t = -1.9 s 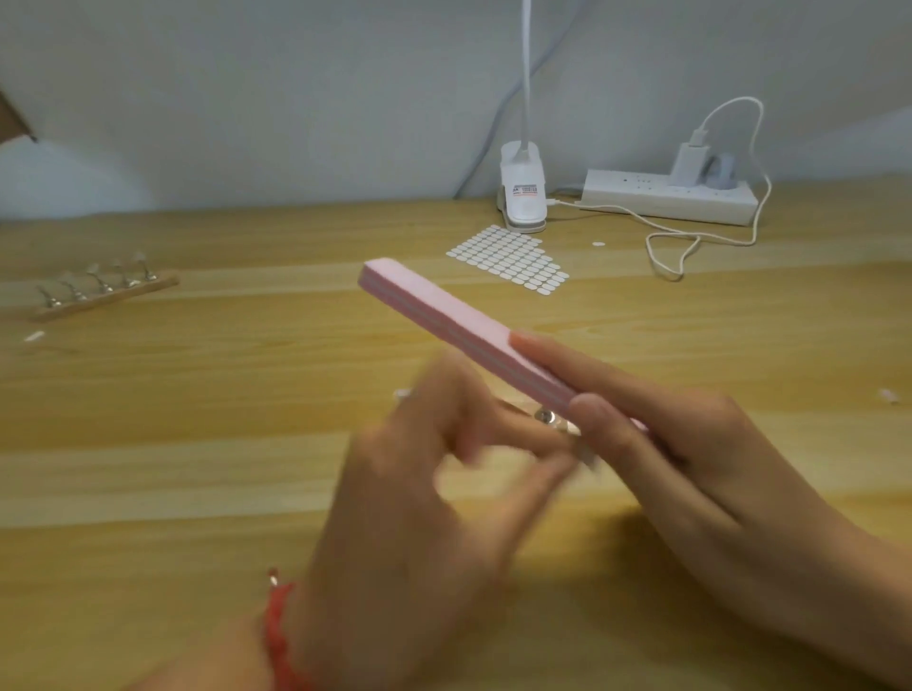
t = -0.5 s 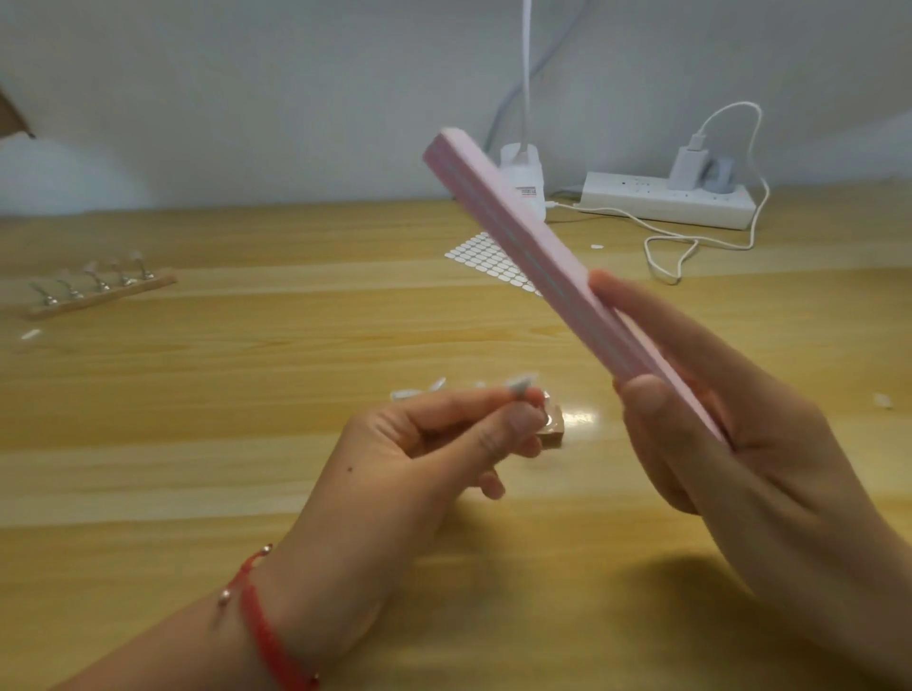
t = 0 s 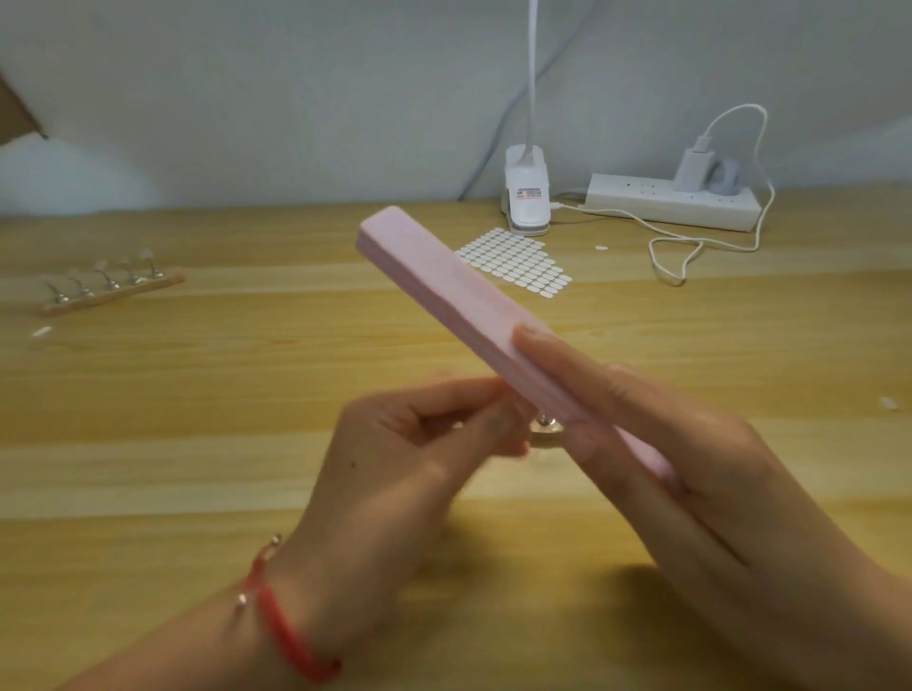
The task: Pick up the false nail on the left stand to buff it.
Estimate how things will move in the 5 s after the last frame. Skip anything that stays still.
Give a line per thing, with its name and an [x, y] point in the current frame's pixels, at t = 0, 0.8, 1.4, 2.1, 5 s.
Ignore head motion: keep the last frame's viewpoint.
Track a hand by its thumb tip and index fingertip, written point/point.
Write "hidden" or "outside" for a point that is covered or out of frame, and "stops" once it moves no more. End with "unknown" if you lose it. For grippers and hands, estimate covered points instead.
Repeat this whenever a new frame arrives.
pink nail buffer block: hidden [537, 356] [539, 357] [535, 369] [559, 443]
false nail on metal peg: [509, 371] [484, 352] [523, 386] hidden hidden

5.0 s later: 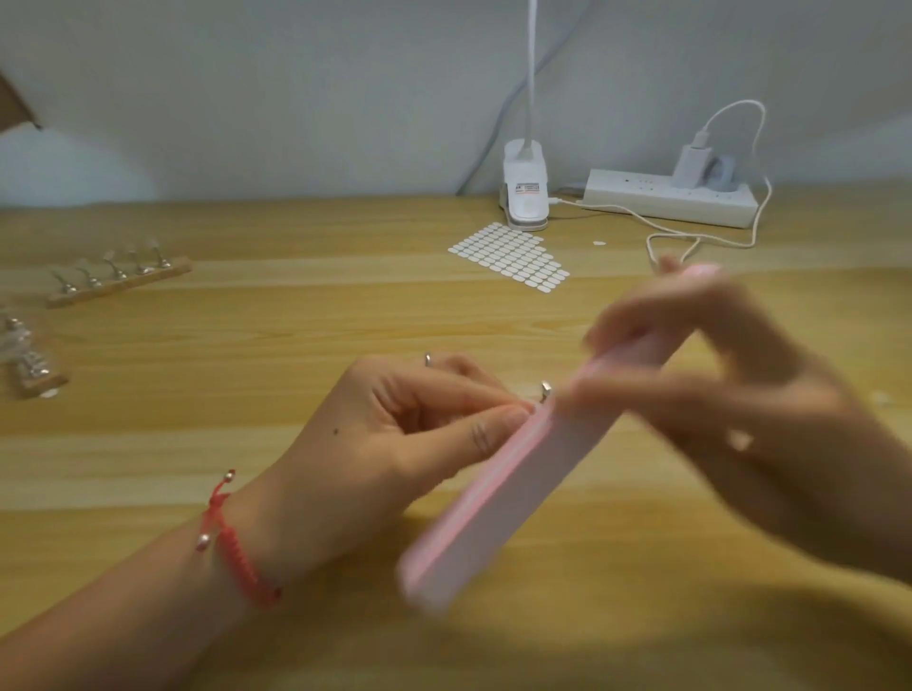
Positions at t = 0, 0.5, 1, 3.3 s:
pink nail buffer block: [556, 435] [728, 206] [698, 267] hidden
false nail on metal peg: hidden [470, 320] [481, 332] [508, 394]
left hand: [524, 439]/[558, 434] [483, 360]/[496, 336] [518, 361]/[505, 341] [482, 393]/[498, 413]
right hand: [613, 404]/[534, 412] [757, 231]/[757, 162] [706, 292]/[674, 262] unknown

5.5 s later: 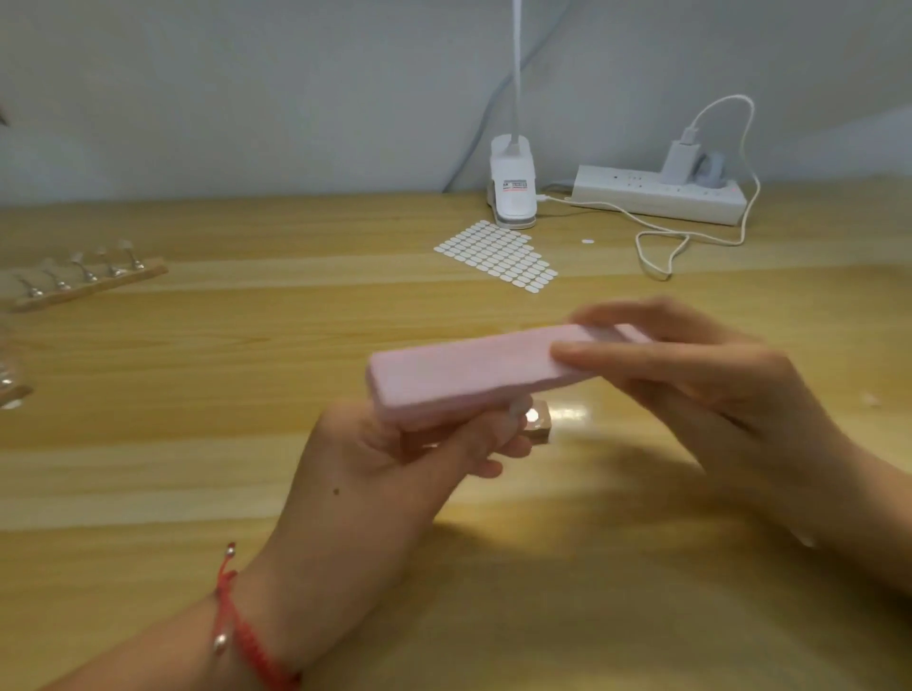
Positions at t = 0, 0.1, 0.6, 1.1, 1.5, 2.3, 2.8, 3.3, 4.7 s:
pink nail buffer block: [510, 368] [582, 306] [712, 416] [607, 358] [552, 438] [569, 333] [731, 539] [682, 663] [765, 610]
metal nail holder peg: hidden hidden [521, 462] [522, 483] hidden hidden [474, 388] [473, 394] hidden
translucent white false nail: [522, 405] [512, 394] [536, 425] [539, 440] hidden hidden [506, 642] hidden [536, 459]
left hand: [532, 421]/[539, 394] [532, 419]/[550, 400] [529, 429]/[566, 441] [542, 469]/[564, 479] [535, 463]/[560, 457] [514, 424]/[542, 419] [492, 387]/[510, 378] [468, 377]/[512, 380] [532, 459]/[550, 435]
right hand: [598, 369]/[551, 347] [661, 311]/[617, 283] [677, 258]/[683, 324] [526, 239]/[583, 301] [487, 289]/[535, 351] [533, 229]/[572, 275] [573, 464]/[576, 452] [502, 637]/[487, 632] [566, 444]/[539, 451]

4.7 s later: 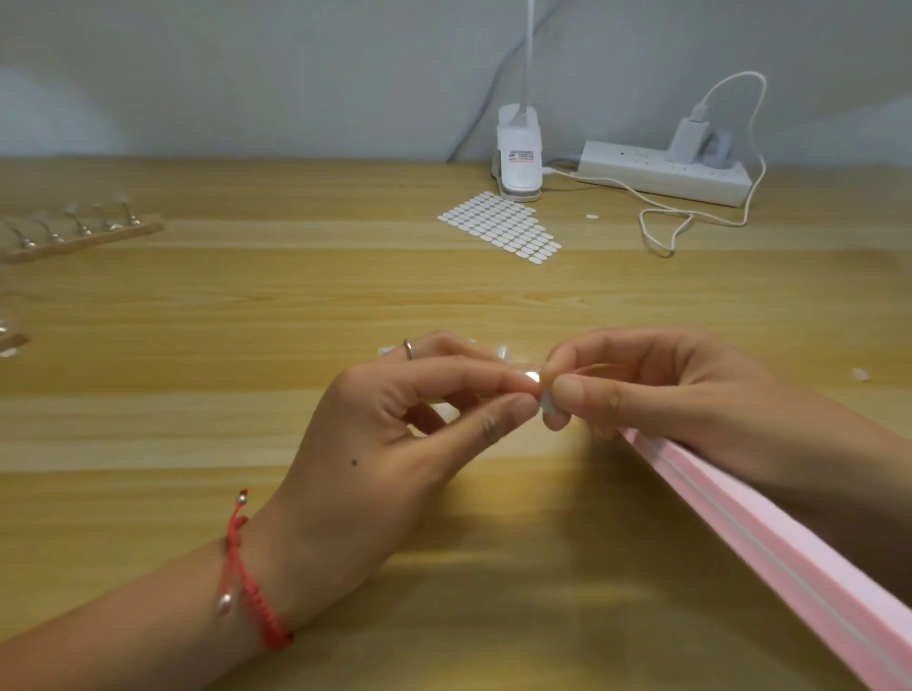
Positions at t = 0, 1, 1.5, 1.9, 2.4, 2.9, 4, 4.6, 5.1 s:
pink nail buffer block: [762, 541] [750, 562] [715, 557] [730, 393] [671, 460] [668, 452] [668, 430] [701, 347] [739, 349]
translucent white false nail: [546, 403] hidden hidden [566, 400] hidden hidden [629, 453] [542, 371] [599, 428]
left hand: [539, 408]/[557, 387] [546, 401]/[565, 392] [544, 390]/[564, 376] [563, 419]/[576, 407] [630, 483]/[643, 466] [627, 467]/[637, 464] [626, 477]/[627, 448] [533, 384]/[564, 398] [592, 432]/[618, 461]
right hand: [576, 390]/[547, 399] [561, 378]/[504, 463] [560, 365]/[538, 473] [677, 238]/[668, 218] [637, 266]/[686, 211] [630, 287]/[676, 229] [646, 284]/[692, 243] [689, 244]/[693, 238] [771, 174]/[849, 148]

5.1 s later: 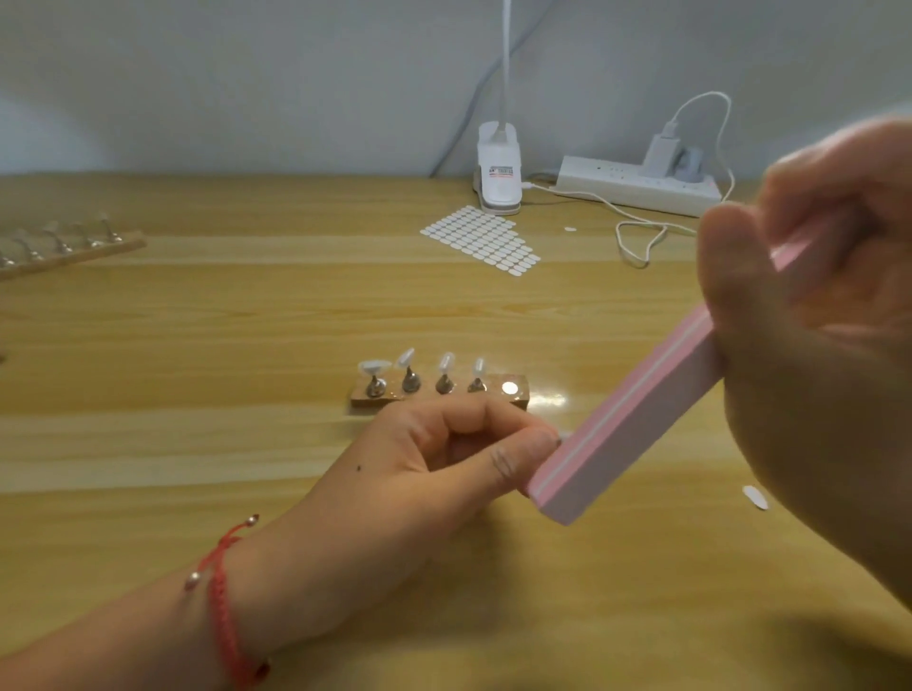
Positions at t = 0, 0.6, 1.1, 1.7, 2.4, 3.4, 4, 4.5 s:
pink nail buffer block: [691, 359] [704, 365] [656, 439] [636, 435] [620, 440] [598, 513] [722, 506] [697, 522]
translucent white false nail: [563, 437] [552, 410] [562, 431] hidden hidden hidden [533, 396] [532, 409]
left hand: [558, 441]/[583, 469] [558, 429]/[576, 423] [558, 458]/[574, 444] [599, 500]/[605, 482] [595, 495]/[606, 482] [602, 506]/[604, 504] [517, 409]/[541, 403] [560, 445]/[543, 440]
right hand: [712, 198]/[777, 175] [722, 197]/[780, 162] [630, 264]/[653, 248] [607, 276]/[634, 249] [602, 294]/[623, 269] [575, 321]/[591, 293] [563, 381]/[538, 335] [539, 432]/[507, 395]

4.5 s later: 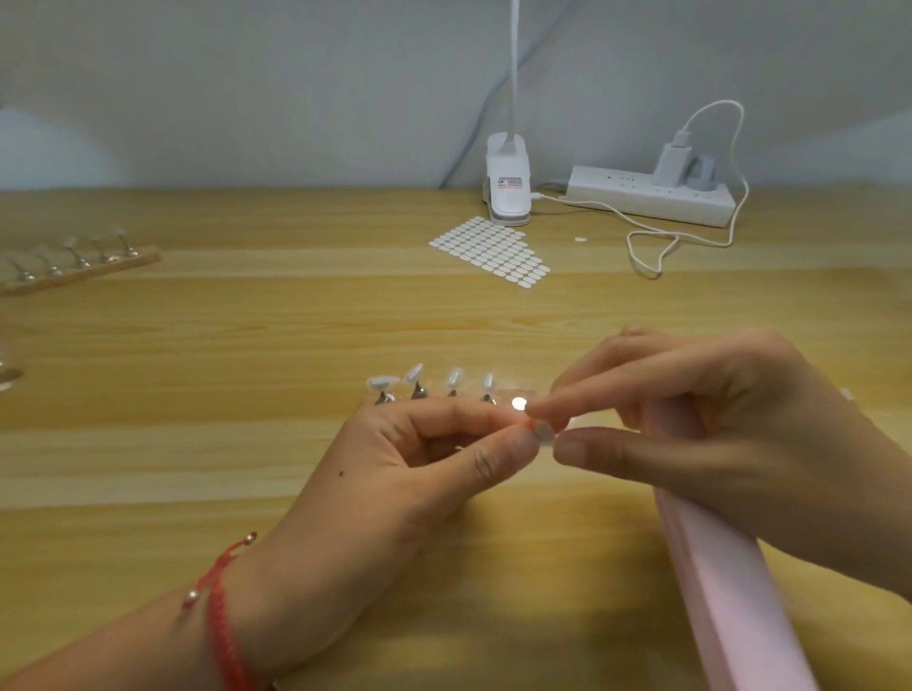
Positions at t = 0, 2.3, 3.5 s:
pink nail buffer block: [717, 556] [701, 578] [651, 431]
translucent white false nail: [543, 432] [554, 430] [551, 371]
left hand: [572, 471]/[555, 465] [565, 463]/[591, 461] [514, 368]/[510, 294]
right hand: [550, 456]/[517, 416] [552, 508]/[490, 520] [627, 327]/[601, 329]

